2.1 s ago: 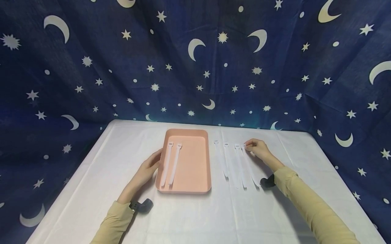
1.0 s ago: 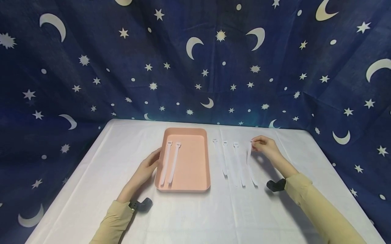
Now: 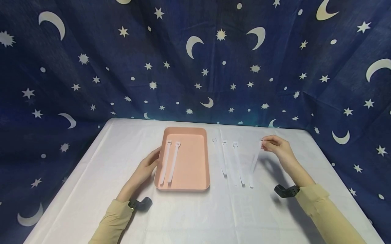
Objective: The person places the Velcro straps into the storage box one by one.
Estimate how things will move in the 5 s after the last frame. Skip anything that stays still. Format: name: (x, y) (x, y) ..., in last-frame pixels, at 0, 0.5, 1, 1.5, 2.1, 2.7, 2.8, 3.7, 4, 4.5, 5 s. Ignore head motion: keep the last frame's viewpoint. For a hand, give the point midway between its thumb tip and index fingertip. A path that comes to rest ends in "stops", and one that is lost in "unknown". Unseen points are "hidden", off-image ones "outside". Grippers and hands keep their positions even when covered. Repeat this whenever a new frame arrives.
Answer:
white Velcro strap: (255, 163) (259, 163) (261, 162) (260, 159) (246, 154) (225, 149) (220, 149) (194, 155) (188, 156) (183, 159) (183, 162)
right hand: (264, 141) (269, 140) (272, 139) (274, 135) (257, 129) (235, 124) (231, 124) (202, 129) (195, 131) (189, 136) (187, 140)

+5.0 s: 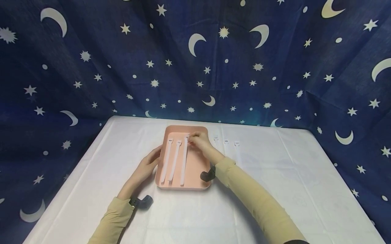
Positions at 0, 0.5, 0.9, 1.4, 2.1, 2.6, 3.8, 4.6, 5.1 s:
right hand: (189, 139) (188, 140) (188, 141) (188, 142) (189, 139) (192, 138) (218, 141) (239, 142) (244, 140)

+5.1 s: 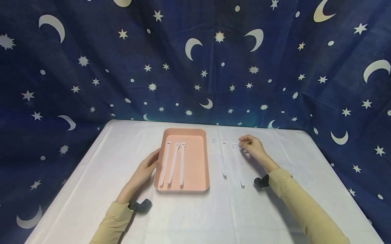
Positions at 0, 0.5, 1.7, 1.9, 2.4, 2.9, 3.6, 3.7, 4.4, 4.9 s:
white Velcro strap: (239, 165) (239, 165) (238, 165) (238, 165) (238, 165) (238, 164) (240, 164) (241, 164) (246, 164) (251, 163)
right hand: (242, 142) (240, 142) (238, 144) (239, 145) (240, 145) (243, 143) (248, 142) (249, 142) (256, 143) (260, 141)

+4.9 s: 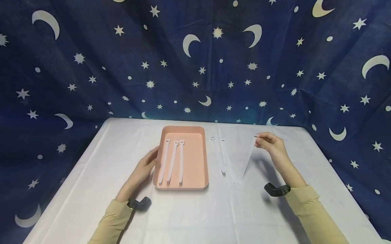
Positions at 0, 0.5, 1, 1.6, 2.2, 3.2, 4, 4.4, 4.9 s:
white Velcro strap: (248, 159) (249, 157) (239, 155) (222, 152) (206, 152) (190, 157) (188, 158) stops
right hand: (258, 138) (261, 133) (250, 131) (231, 127) (214, 127) (195, 133) (191, 137) stops

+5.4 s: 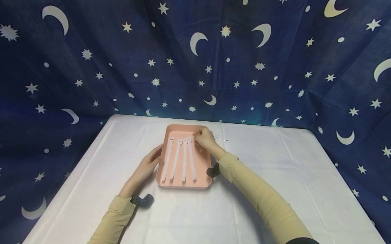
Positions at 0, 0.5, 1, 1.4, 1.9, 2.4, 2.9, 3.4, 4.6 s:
white Velcro strap: (229, 146) (229, 146) (229, 146) (229, 146) (229, 146) (229, 146) (229, 146) (229, 146) (231, 159)
right hand: (196, 137) (198, 135) (202, 135) (211, 137) (224, 139) (234, 139) (236, 139) (233, 137) (229, 139)

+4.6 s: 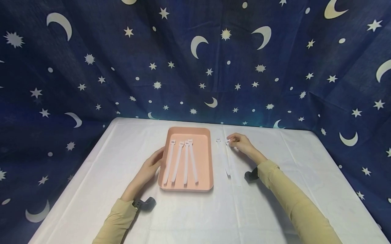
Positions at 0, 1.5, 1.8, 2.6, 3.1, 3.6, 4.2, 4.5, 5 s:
white Velcro strap: (232, 161) (233, 160) (234, 158) (238, 156) (242, 156) (242, 156) (241, 153) (238, 151) (231, 152)
right hand: (230, 141) (236, 138) (238, 136) (244, 134) (248, 133) (248, 133) (248, 126) (246, 125) (237, 125)

